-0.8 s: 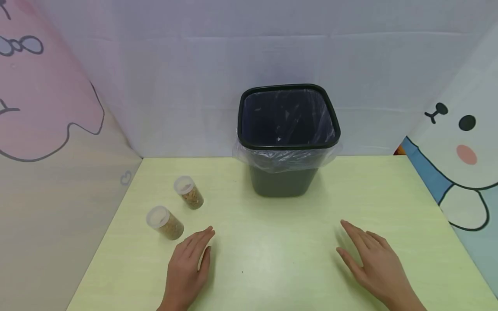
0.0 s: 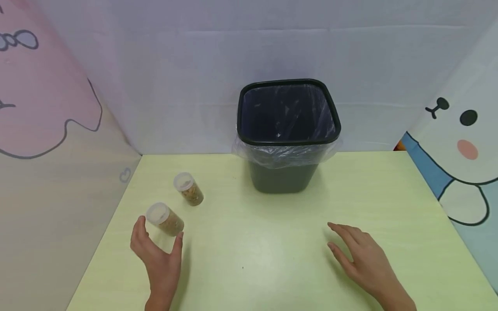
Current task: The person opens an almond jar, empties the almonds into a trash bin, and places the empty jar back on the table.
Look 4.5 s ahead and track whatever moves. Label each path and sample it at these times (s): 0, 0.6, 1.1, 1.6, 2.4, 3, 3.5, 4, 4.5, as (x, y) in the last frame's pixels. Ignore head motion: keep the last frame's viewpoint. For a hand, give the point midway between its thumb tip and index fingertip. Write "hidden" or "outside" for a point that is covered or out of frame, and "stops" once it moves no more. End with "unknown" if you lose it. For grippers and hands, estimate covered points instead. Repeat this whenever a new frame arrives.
clear jar of almonds: (167, 220) (167, 220) (168, 219) (180, 219) (210, 221) (236, 226) (254, 226) (267, 229) (270, 230)
translucent round jar lid: (158, 213) (158, 213) (159, 213) (174, 211) (214, 214) (246, 220) (267, 222) (281, 226) (285, 227)
left hand: (162, 225) (163, 223) (165, 219) (178, 219) (210, 223) (237, 227) (254, 228) (267, 231) (271, 231)
right hand: (328, 237) (320, 236) (318, 236) (317, 235) (310, 235) (300, 234) (285, 230) (280, 226) (280, 224)

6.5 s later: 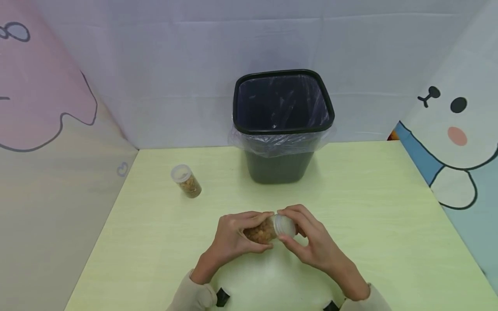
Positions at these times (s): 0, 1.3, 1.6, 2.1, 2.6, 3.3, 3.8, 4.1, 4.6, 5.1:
clear jar of almonds: (267, 230) (274, 229) (275, 232) (274, 239) (274, 242) (270, 245) (267, 230) (267, 230) (268, 231) (268, 227)
translucent round jar lid: (285, 226) (289, 221) (288, 225) (289, 232) (289, 235) (285, 240) (281, 224) (282, 224) (281, 225) (283, 221)
left hand: (271, 230) (278, 229) (280, 235) (281, 242) (282, 244) (278, 249) (270, 227) (271, 228) (273, 231) (270, 225)
right hand: (278, 225) (285, 214) (284, 218) (283, 225) (283, 231) (276, 236) (274, 218) (271, 219) (271, 221) (274, 218)

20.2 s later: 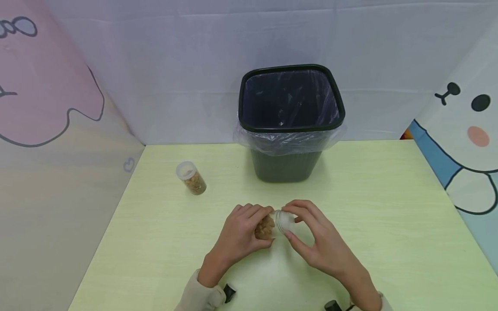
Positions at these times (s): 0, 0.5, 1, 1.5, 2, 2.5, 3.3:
clear jar of almonds: (269, 225) (268, 225) (267, 224) (266, 221) (262, 217) (257, 201) (248, 157)
translucent round jar lid: (286, 221) (288, 220) (292, 224) (291, 230) stops
left hand: (271, 225) (270, 224) (268, 223) (265, 221) (260, 216) (255, 199) (250, 161)
right hand: (283, 223) (289, 222) (289, 224) (290, 228) (290, 231) (289, 231) (334, 160)

